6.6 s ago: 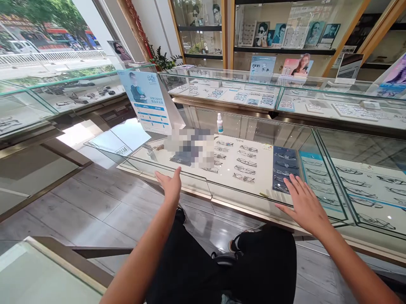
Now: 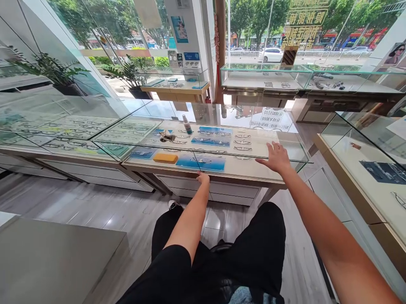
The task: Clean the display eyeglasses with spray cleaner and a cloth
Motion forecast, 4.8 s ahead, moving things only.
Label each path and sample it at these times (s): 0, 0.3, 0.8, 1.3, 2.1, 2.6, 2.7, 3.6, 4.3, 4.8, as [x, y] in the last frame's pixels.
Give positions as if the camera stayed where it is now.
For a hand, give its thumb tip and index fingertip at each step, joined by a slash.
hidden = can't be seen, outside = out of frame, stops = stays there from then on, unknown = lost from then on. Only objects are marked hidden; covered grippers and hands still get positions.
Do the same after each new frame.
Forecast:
white drawer holding a phone: hidden hidden [160, 173] [158, 176] [154, 183] [149, 183] stops
white drawer holding a blue card: [241, 179] [241, 179] [245, 185] [245, 188] [246, 193] [241, 193] stops
bunch of dark and clear-framed eyeglasses: [242, 152] [242, 152] [242, 152] [242, 152] [242, 152] [242, 152] [242, 152] [241, 153] [227, 183] [243, 141]
right hand: [255, 156]/[268, 144] [255, 157]/[268, 144] [257, 165]/[267, 149] [259, 182]/[267, 161] [246, 186]/[250, 190] [244, 161]/[244, 161] [244, 159]/[244, 158] [245, 157]/[243, 154] [238, 188]/[236, 181] [252, 146]/[251, 141]

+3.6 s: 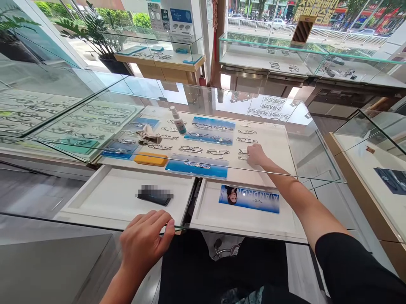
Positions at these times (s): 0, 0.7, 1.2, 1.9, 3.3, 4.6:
bunch of dark and clear-framed eyeglasses: [246, 155] [238, 208] [259, 149] [260, 148] [264, 148] [266, 149]
left hand: [170, 218]/[168, 228] [172, 217]/[170, 227] [172, 219]/[169, 228] [171, 220]/[167, 230] [171, 218]/[165, 230] [168, 224]/[163, 236]
right hand: [250, 159]/[248, 155] [252, 213]/[249, 203] [270, 156]/[270, 150] [266, 153]/[265, 147] [263, 153]/[266, 153] [242, 146]/[244, 139]

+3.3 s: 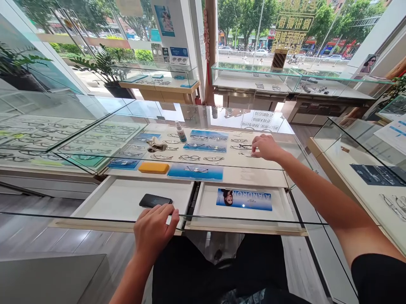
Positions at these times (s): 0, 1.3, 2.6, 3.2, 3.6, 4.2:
bunch of dark metal-framed eyeglasses: [239, 141] [239, 141] hidden [234, 168] [249, 130] [248, 135]
right hand: [251, 155]/[254, 155] [236, 152]/[236, 147] unknown

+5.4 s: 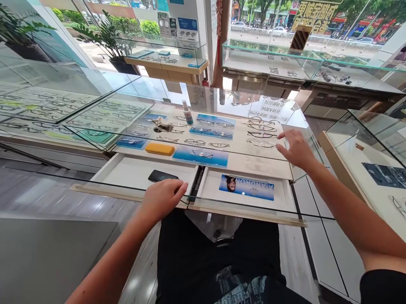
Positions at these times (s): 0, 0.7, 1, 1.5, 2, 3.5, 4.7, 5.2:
rimless eyeglasses: [202, 155] [202, 155] [203, 155] [204, 155] [205, 155] [217, 141] [212, 143] [212, 143]
left hand: [186, 184]/[176, 197] [199, 159]/[200, 158] [199, 152]/[199, 152] [201, 152]/[198, 155] [201, 155]/[198, 156] [205, 139]/[206, 143] [185, 140]/[187, 139] [186, 140]/[187, 139]
right hand: [278, 145]/[276, 141] [290, 140]/[289, 140] [262, 143]/[260, 142] [259, 137]/[259, 140] [260, 132]/[260, 134] [287, 140]/[287, 139] [220, 146]/[220, 147] [220, 140]/[221, 143]

